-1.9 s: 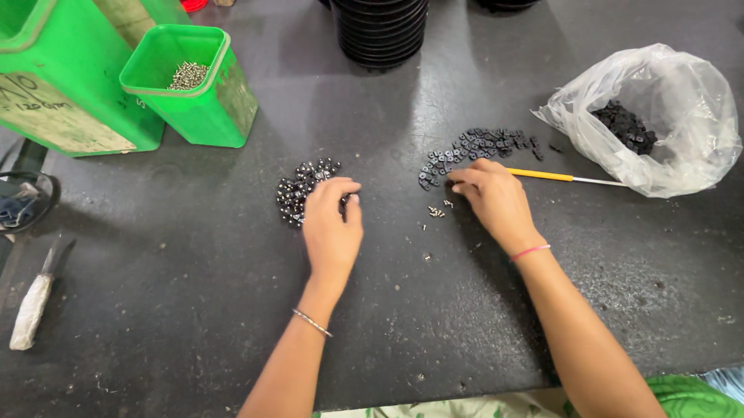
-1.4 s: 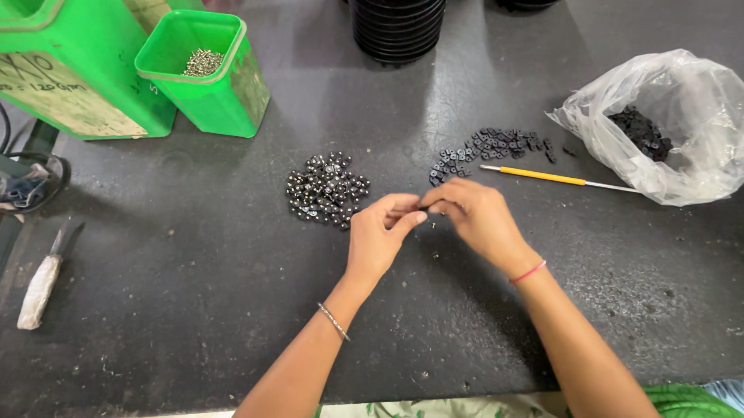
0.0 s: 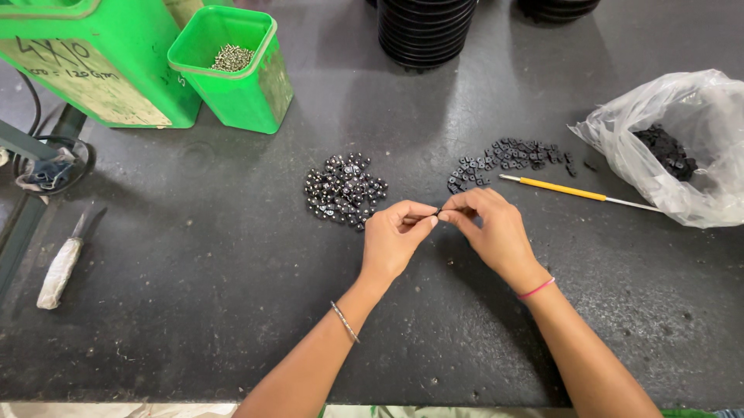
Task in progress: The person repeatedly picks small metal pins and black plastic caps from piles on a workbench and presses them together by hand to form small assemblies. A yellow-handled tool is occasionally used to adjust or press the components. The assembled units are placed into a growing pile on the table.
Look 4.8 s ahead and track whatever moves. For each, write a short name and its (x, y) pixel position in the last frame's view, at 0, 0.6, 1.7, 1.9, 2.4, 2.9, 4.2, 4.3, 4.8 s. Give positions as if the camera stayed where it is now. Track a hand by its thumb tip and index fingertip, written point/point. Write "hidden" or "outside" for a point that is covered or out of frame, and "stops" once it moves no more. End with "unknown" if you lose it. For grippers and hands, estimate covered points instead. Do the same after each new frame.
small black plastic cap: (437, 214) (439, 213) (434, 211) (439, 214) (444, 218) (403, 191) hidden hidden hidden
left hand: (433, 220)/(434, 213) (437, 221)/(438, 214) (432, 219)/(430, 213) (436, 220)/(434, 215) (442, 227)/(441, 219) (398, 198)/(397, 191) (425, 212)/(425, 206) (428, 214)/(427, 207) (433, 219)/(434, 213)
right hand: (445, 215)/(450, 208) (447, 212)/(448, 206) (454, 216)/(457, 209) (449, 218)/(451, 211) (455, 217)/(451, 207) (483, 194)/(480, 180) (470, 223)/(465, 216) (468, 223)/(463, 216) (448, 219)/(449, 210)

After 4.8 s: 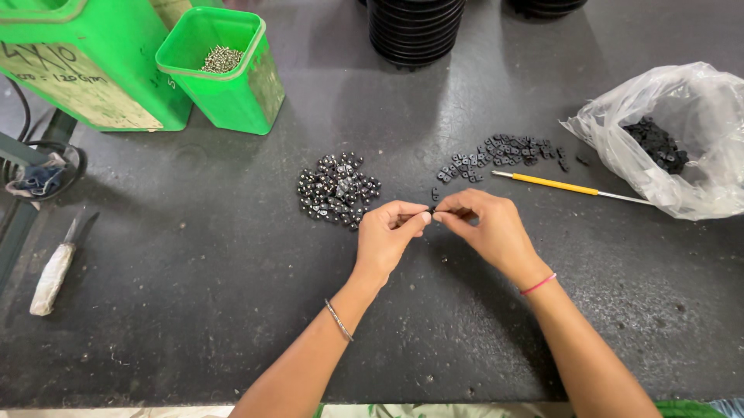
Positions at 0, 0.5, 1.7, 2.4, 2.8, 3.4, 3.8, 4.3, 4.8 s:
small black plastic cap: (431, 210) (435, 212) (410, 194) (429, 205) (433, 206) (438, 212) (440, 214) (365, 221) (290, 229)
left hand: (427, 216)/(428, 211) (430, 219)/(432, 213) (407, 201)/(416, 192) (426, 213)/(425, 207) (428, 215)/(428, 211) (435, 218)/(433, 216) (436, 220)/(434, 217) (358, 186)/(354, 177) (400, 209)/(400, 200)
right hand: (441, 217)/(443, 208) (445, 214)/(442, 204) (462, 220)/(459, 213) (449, 212)/(446, 200) (446, 211)/(443, 203) (446, 212)/(443, 208) (446, 213)/(440, 210) (475, 182)/(471, 172) (431, 203)/(435, 195)

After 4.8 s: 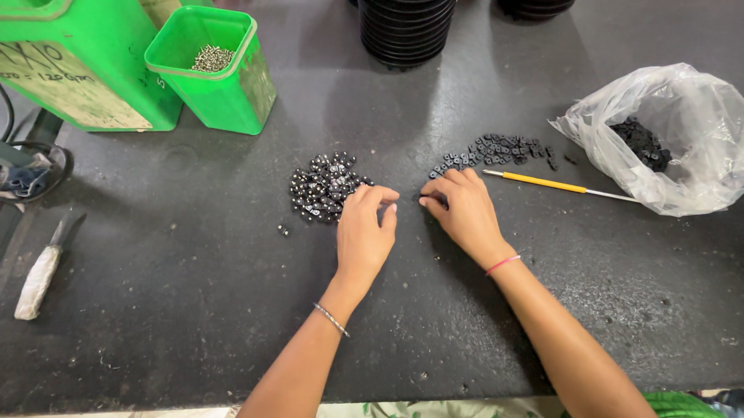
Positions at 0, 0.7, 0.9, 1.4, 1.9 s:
small black plastic cap: (422, 197) (404, 199) (407, 204) (409, 204) (417, 206)
small metal pin: hidden hidden hidden (438, 207) (423, 205)
left hand: (393, 208)/(392, 199) (402, 205)/(404, 195) (402, 208)/(406, 197) (407, 212)/(408, 200) (410, 214)/(408, 204)
right hand: (423, 202)/(427, 194) (464, 199)/(463, 188) (451, 211)/(448, 201) (448, 212)/(444, 204) (429, 212)/(432, 203)

